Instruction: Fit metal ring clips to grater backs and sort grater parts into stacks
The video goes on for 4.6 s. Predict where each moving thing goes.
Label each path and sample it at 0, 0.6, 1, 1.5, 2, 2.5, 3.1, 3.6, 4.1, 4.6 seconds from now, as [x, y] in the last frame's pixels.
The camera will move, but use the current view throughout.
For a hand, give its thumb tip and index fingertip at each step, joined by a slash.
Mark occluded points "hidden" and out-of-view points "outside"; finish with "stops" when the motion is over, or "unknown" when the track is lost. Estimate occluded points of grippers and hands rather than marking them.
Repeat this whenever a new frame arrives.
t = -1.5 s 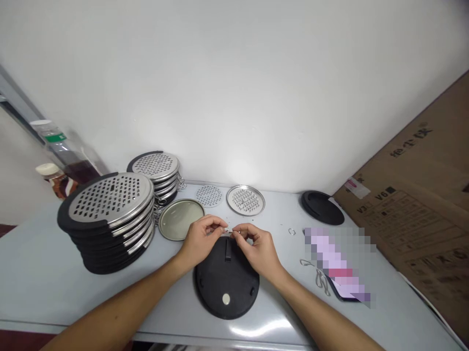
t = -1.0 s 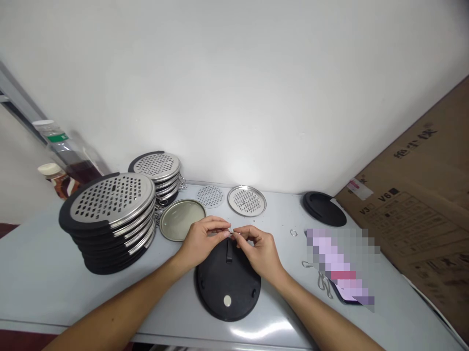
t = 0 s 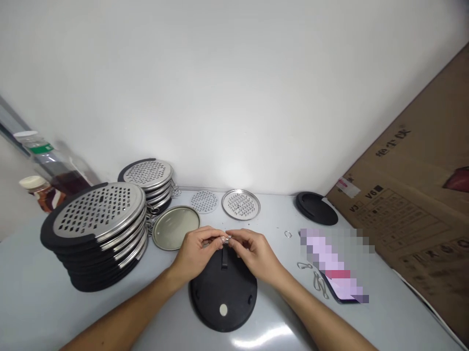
left hand: [225, 239]/[229, 238] [220, 236]/[220, 235] [219, 234]/[217, 233] [222, 233]/[224, 228] [225, 237]/[226, 228] [222, 235]/[222, 233] [225, 241]/[227, 231] [225, 244]/[228, 234] stops
right hand: [230, 241]/[223, 235] [235, 236]/[229, 235] [234, 230]/[232, 232] [232, 229]/[230, 227] [229, 234]/[222, 232] [231, 234]/[228, 234] [233, 234]/[228, 229] [229, 242]/[226, 245] [232, 240]/[231, 241] [234, 237]/[232, 241]

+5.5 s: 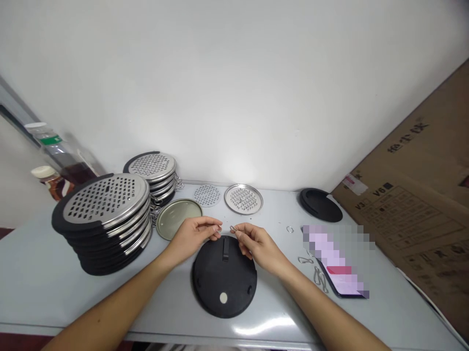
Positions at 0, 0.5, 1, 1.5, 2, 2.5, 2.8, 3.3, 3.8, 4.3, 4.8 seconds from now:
small metal ring: [220, 230] [220, 230] [222, 234] [225, 233] [224, 234] [220, 242] [223, 241] [224, 240] [224, 236] [228, 234] [232, 241]
metal snap clip: [233, 229] [231, 231] [227, 235] [228, 234] [228, 236] [224, 244] [226, 243] [228, 240] [228, 238] [233, 234] [234, 234]
left hand: [220, 227]/[223, 225] [222, 229]/[223, 226] [222, 231]/[223, 231] [224, 230]/[230, 229] [230, 245]/[233, 230] [231, 251]/[236, 237] [229, 249]/[233, 240] [227, 243]/[232, 237] [225, 241]/[228, 235] stops
right hand: [235, 230]/[232, 236] [234, 232]/[230, 238] [229, 236]/[223, 243] [228, 238]/[229, 246] [228, 237]/[235, 249] [226, 244]/[231, 255] [227, 242]/[231, 254] [229, 240]/[234, 259] [231, 239]/[226, 252] [237, 233]/[235, 240] [239, 228]/[238, 233]

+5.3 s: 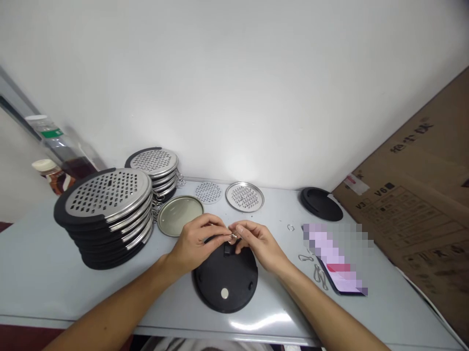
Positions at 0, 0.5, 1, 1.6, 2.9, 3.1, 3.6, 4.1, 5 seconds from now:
metal snap clip: [237, 235] [239, 236] [238, 234] [238, 235] [241, 241] [242, 240] [240, 236] [236, 233] [244, 228]
left hand: [226, 236]/[231, 233] [226, 232]/[230, 230] [222, 232]/[227, 231] [221, 234]/[226, 234] [220, 236]/[230, 237] [222, 237]/[233, 237] [222, 237]/[235, 236] [225, 232]/[231, 224] [206, 302]/[209, 247]
right hand: [236, 229]/[231, 231] [231, 238]/[228, 227] [238, 235]/[231, 233] [237, 237]/[228, 237] [236, 238]/[229, 242] [238, 238]/[232, 243] [240, 238]/[235, 239] [246, 235]/[234, 234] [247, 226]/[247, 223]

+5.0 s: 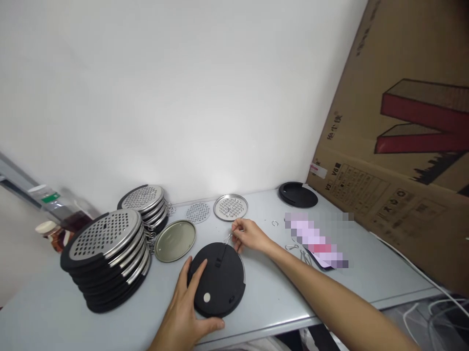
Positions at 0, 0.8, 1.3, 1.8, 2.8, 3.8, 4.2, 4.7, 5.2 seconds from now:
round metal grater with black back: [216, 279] [202, 254] [144, 182] [142, 186] [138, 194] stops
olive metal tray: [175, 241] [175, 241] [175, 241] [175, 241] [198, 270] [211, 274] stops
flat perforated metal disc: [198, 212] [198, 212] [198, 212] [198, 212] [198, 212] [195, 226] [205, 237] [216, 262] [214, 275]
left hand: [209, 316]/[203, 261] [184, 271]/[186, 259] [129, 184]/[130, 187] unknown
right hand: [233, 234]/[233, 231] [234, 227]/[235, 224] [232, 225]/[228, 221] [226, 233]/[224, 232] [231, 229]/[232, 230] [230, 239]/[228, 237] [236, 229]/[234, 227] stops

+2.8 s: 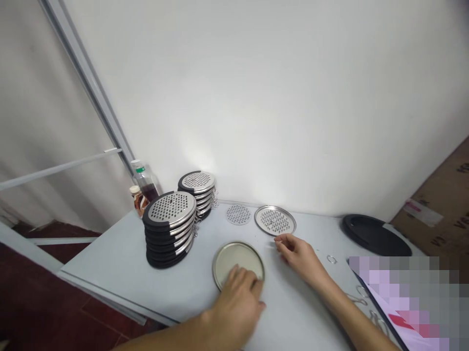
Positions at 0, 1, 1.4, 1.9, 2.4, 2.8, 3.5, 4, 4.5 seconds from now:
olive metal tray: [239, 269] [256, 280] stops
flat perforated metal disc: [238, 214] [237, 225] [251, 240] [260, 270] [260, 283] [258, 276] stops
left hand: [262, 301]/[262, 285] [241, 235]/[235, 230] [249, 251]/[243, 240] [255, 292]/[252, 274] [257, 282]/[271, 252] [248, 250]/[254, 243] [250, 248]/[254, 251] [249, 243]/[253, 240] [250, 223]/[249, 220]
right hand: [277, 242]/[276, 244] [273, 252]/[270, 250] [281, 245]/[277, 241] [282, 246]/[278, 243] [282, 247]/[277, 244] [274, 253]/[271, 251] [287, 241]/[281, 233] [287, 232]/[285, 232] [297, 224]/[296, 228]

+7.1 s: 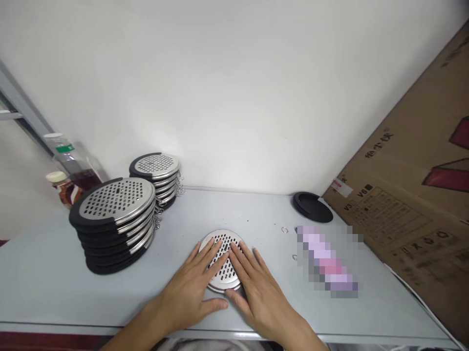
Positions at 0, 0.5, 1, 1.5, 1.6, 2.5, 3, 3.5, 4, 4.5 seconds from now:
perforated silver lid: [224, 259] [222, 258] [225, 259] [225, 259] [225, 259] [215, 249] [222, 248] [224, 243] [227, 251] [229, 262]
black plastic grater back: [312, 207] [312, 207] [312, 207] [305, 205] [293, 200] [269, 265] [246, 253] [242, 248] [240, 255] [241, 267]
left hand: [224, 305]/[229, 254] [222, 291]/[230, 254] [221, 288]/[229, 254] unknown
right hand: [231, 291]/[229, 251] [230, 292]/[230, 248] [263, 233]/[261, 217] [294, 205]/[292, 203] [292, 206]/[286, 201] [296, 253]/[277, 247] [262, 237]/[245, 229] [256, 249]/[251, 217] [248, 290]/[248, 228] [247, 310]/[254, 239]

